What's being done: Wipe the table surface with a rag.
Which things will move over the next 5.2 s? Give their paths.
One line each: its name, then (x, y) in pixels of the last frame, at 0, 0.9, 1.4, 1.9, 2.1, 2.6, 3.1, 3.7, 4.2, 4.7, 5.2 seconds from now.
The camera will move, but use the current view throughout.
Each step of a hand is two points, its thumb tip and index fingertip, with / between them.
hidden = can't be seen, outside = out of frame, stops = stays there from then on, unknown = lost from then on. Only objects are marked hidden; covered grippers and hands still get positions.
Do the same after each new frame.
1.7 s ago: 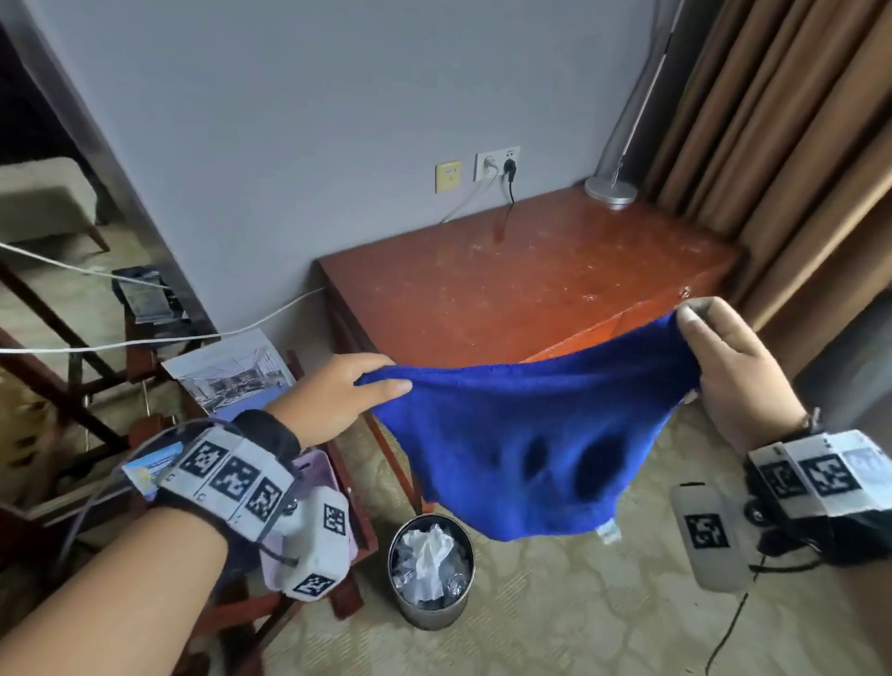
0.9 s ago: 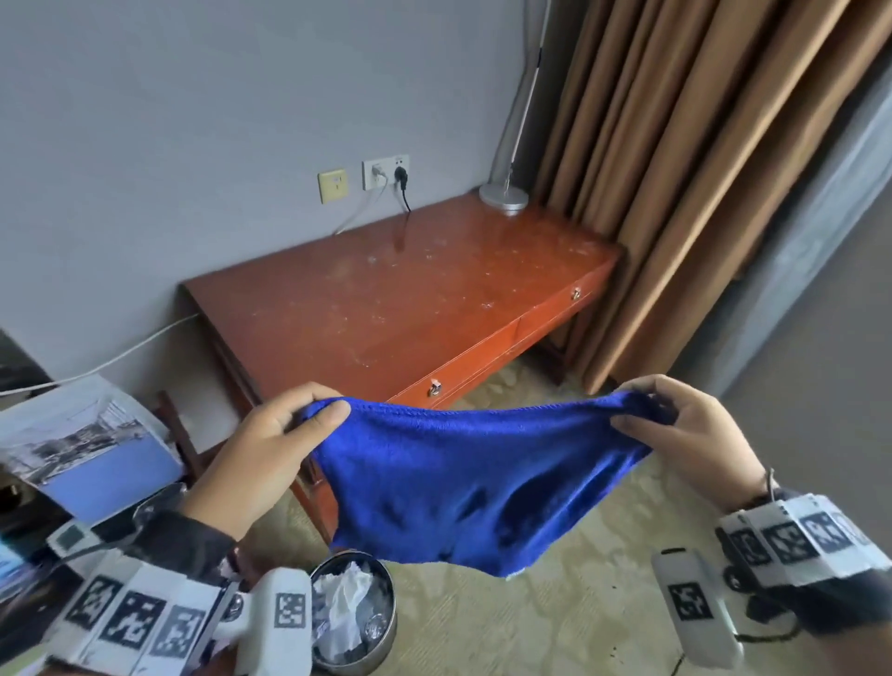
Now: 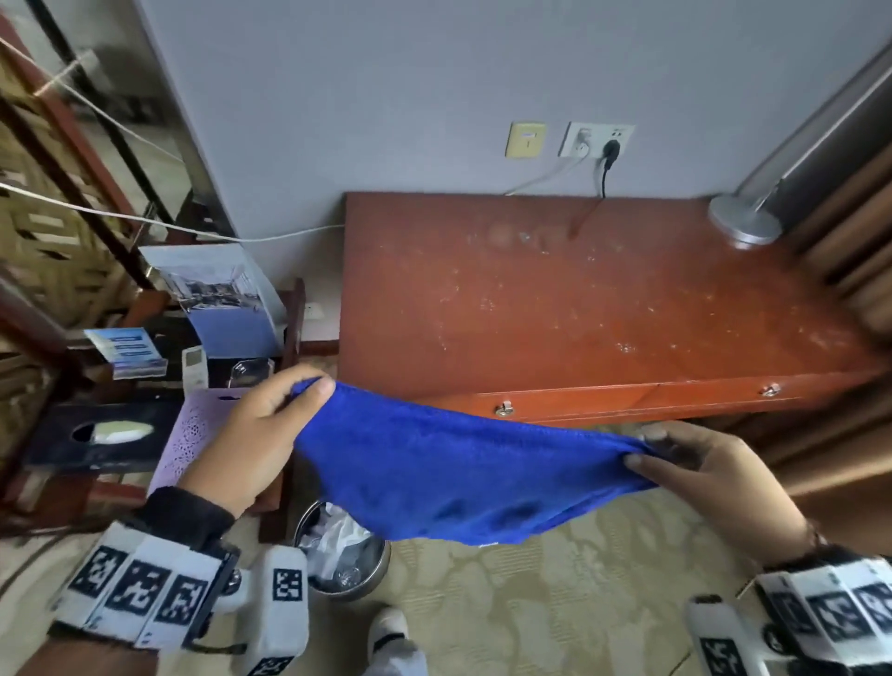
blue rag: (453, 474) (476, 178) (452, 102) (390, 37) (390, 34) (410, 182) (411, 204) (404, 227) (409, 211) (410, 206) (408, 202)
left hand: (331, 380)/(347, 388) (309, 95)/(335, 118) outside/(320, 60) outside (293, 1)/(305, 14) (336, 191)/(345, 192) (337, 176)/(339, 191) (385, 244)/(380, 228) (398, 229)/(389, 208) (388, 218)/(387, 206) (365, 263)/(348, 246)
right hand: (619, 459)/(626, 458) (590, 120)/(577, 129) (562, 33)/(541, 48) outside (490, 12)/(480, 8) (495, 183)/(489, 179) (481, 173)/(475, 172) (411, 239)/(417, 222) (407, 226)/(424, 208) (406, 219)/(425, 202) (381, 208)/(392, 192)

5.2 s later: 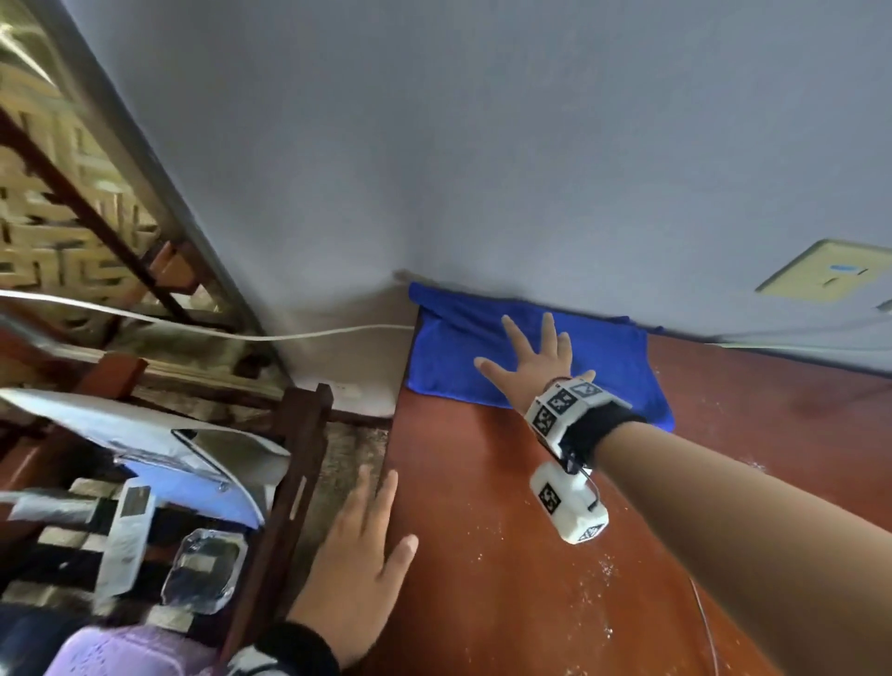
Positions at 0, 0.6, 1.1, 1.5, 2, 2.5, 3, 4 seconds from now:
blue rag: (532, 355) (516, 338) (518, 361) (513, 395) (509, 408) (502, 411) (489, 437) (502, 448)
left hand: (417, 524)/(392, 458) (421, 534)/(395, 473) (425, 538)/(396, 476) (423, 533)/(394, 475) (421, 516)/(390, 487) stops
right hand: (477, 363)/(505, 319) (432, 353)/(487, 302) (430, 399)/(468, 334) (434, 460)/(454, 376) (422, 445)/(466, 367) (411, 467)/(444, 375) (419, 521)/(431, 423) (410, 496)/(436, 425)

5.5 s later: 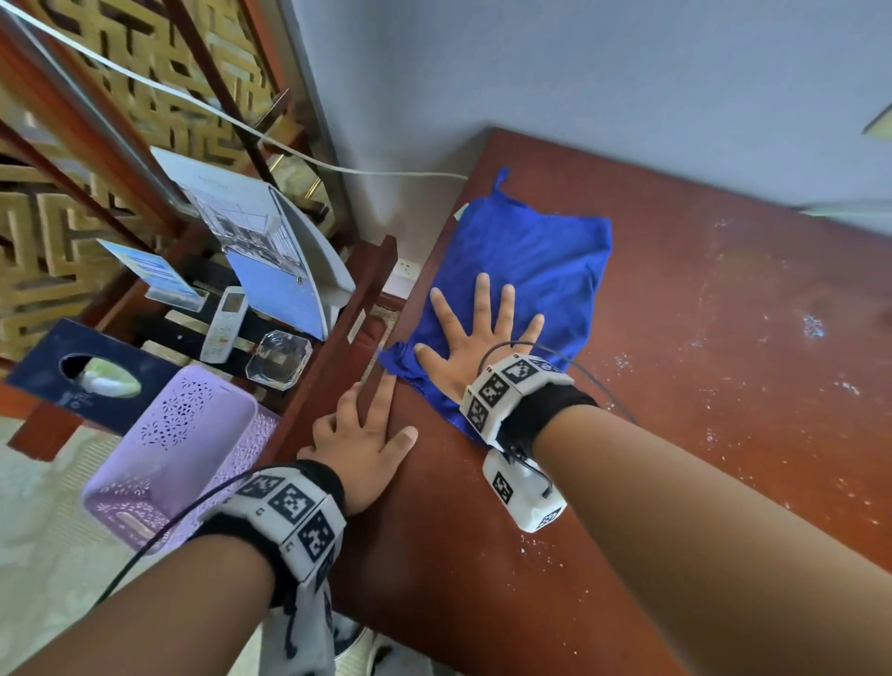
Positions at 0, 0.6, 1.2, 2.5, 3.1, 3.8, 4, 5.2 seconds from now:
blue rag: (509, 295) (494, 325) (464, 383) (445, 455) (422, 528) (472, 593) (488, 597) (534, 543)
left hand: (411, 423)/(386, 369) (415, 435)/(388, 378) (370, 491)/(373, 449) (394, 441)/(426, 393) (359, 517)/(379, 501) (414, 621)/(416, 554) (441, 589)/(451, 526) (468, 404)/(459, 340)
right hand: (416, 345)/(435, 288) (409, 372)/(422, 316) (384, 429)/(398, 364) (362, 491)/(417, 434) (372, 615)/(407, 517) (456, 656)/(461, 565) (463, 656)/(488, 581) (426, 515)/(509, 456)

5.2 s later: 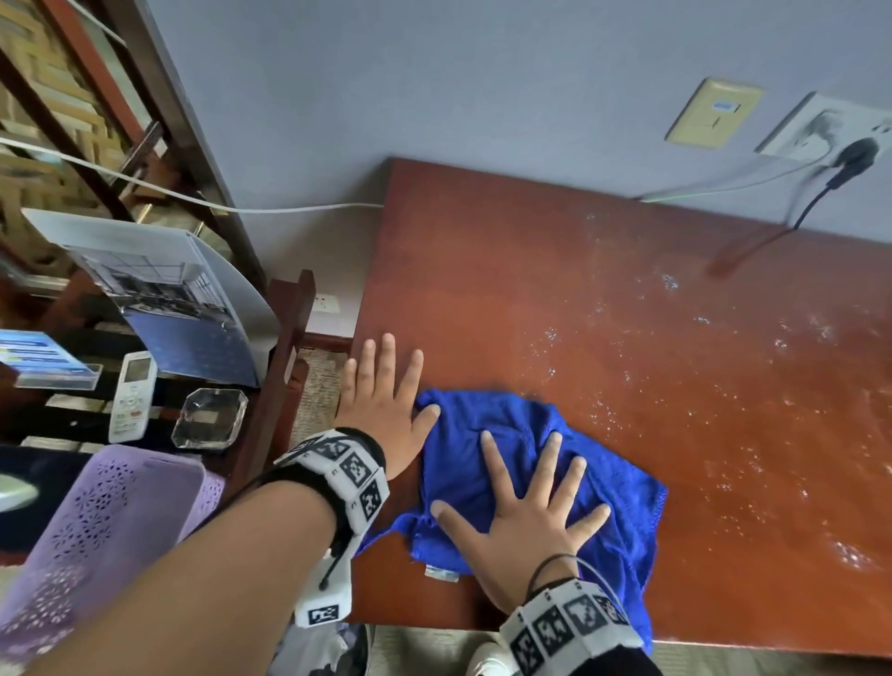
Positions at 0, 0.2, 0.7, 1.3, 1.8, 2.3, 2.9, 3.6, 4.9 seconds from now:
blue rag: (530, 495) (530, 480) (528, 402) (527, 315) (515, 325) (524, 316) (515, 289) (496, 238) (475, 218)
left hand: (439, 399)/(415, 346) (452, 397)/(415, 346) (449, 383)/(417, 345) (460, 460)/(417, 344) (460, 459)/(421, 345) (463, 450)/(418, 348) (493, 348)/(446, 258) (493, 357)/(455, 268) (491, 363)/(458, 268)
right hand: (433, 502)/(487, 432) (429, 482)/(490, 417) (429, 393)/(498, 351) (442, 299)/(510, 276) (555, 330)/(506, 280) (507, 382)/(472, 326) (465, 314)/(458, 268) (446, 237)/(451, 207) (450, 224)/(454, 176)

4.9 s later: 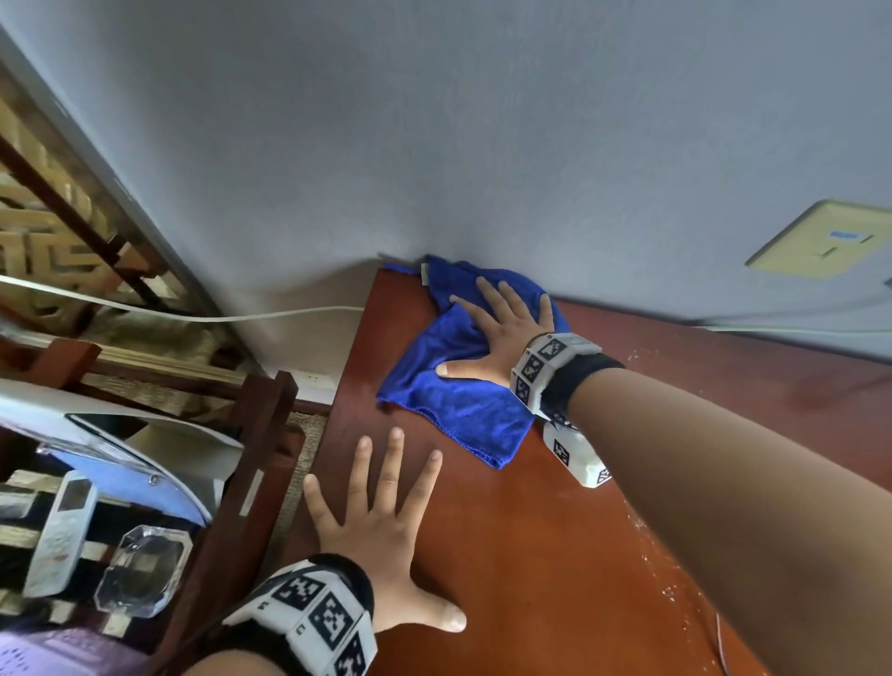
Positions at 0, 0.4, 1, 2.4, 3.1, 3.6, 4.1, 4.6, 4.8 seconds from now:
blue rag: (474, 355) (511, 359) (564, 360) (600, 595) outside outside outside outside outside
left hand: (468, 633)/(438, 454) (466, 635)/(439, 454) (467, 630)/(437, 451) outside outside outside stops
right hand: (438, 369)/(452, 294) (476, 366)/(506, 300) (520, 355)/(577, 304) (503, 617)/(611, 516) outside/(602, 589) outside outside outside outside

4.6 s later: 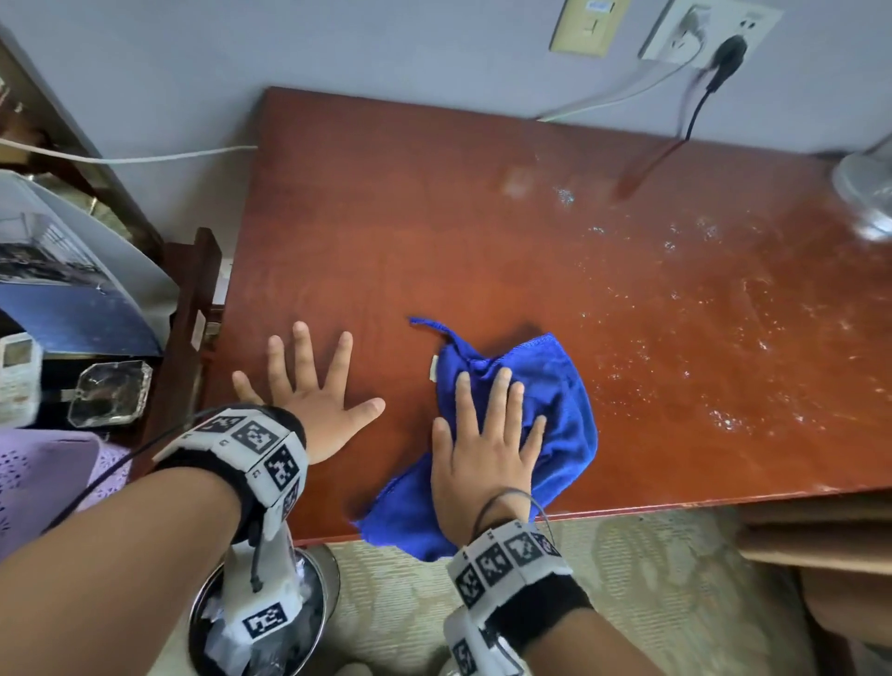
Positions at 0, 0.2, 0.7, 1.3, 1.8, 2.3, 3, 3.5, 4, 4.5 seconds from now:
blue rag: (495, 439) (505, 447) (558, 425) (570, 436) (579, 445) (596, 429) (579, 374) (549, 295) (529, 221) (512, 162)
left hand: (387, 398)/(346, 336) (387, 399)/(347, 337) (386, 399)/(345, 338) (388, 399)/(346, 336) (387, 399)/(346, 336) (387, 398)/(345, 335) (456, 303)/(412, 250) (475, 216)/(442, 179) (481, 215)/(442, 187) (483, 242)/(442, 185)
right hand: (440, 419)/(461, 372) (456, 452)/(452, 399) (557, 445)/(534, 404) (522, 463)/(516, 402) (525, 434)/(569, 397) (514, 444)/(552, 365) (497, 403)/(523, 322) (468, 310)/(504, 249) (457, 219)/(503, 185) (447, 142)/(500, 130)

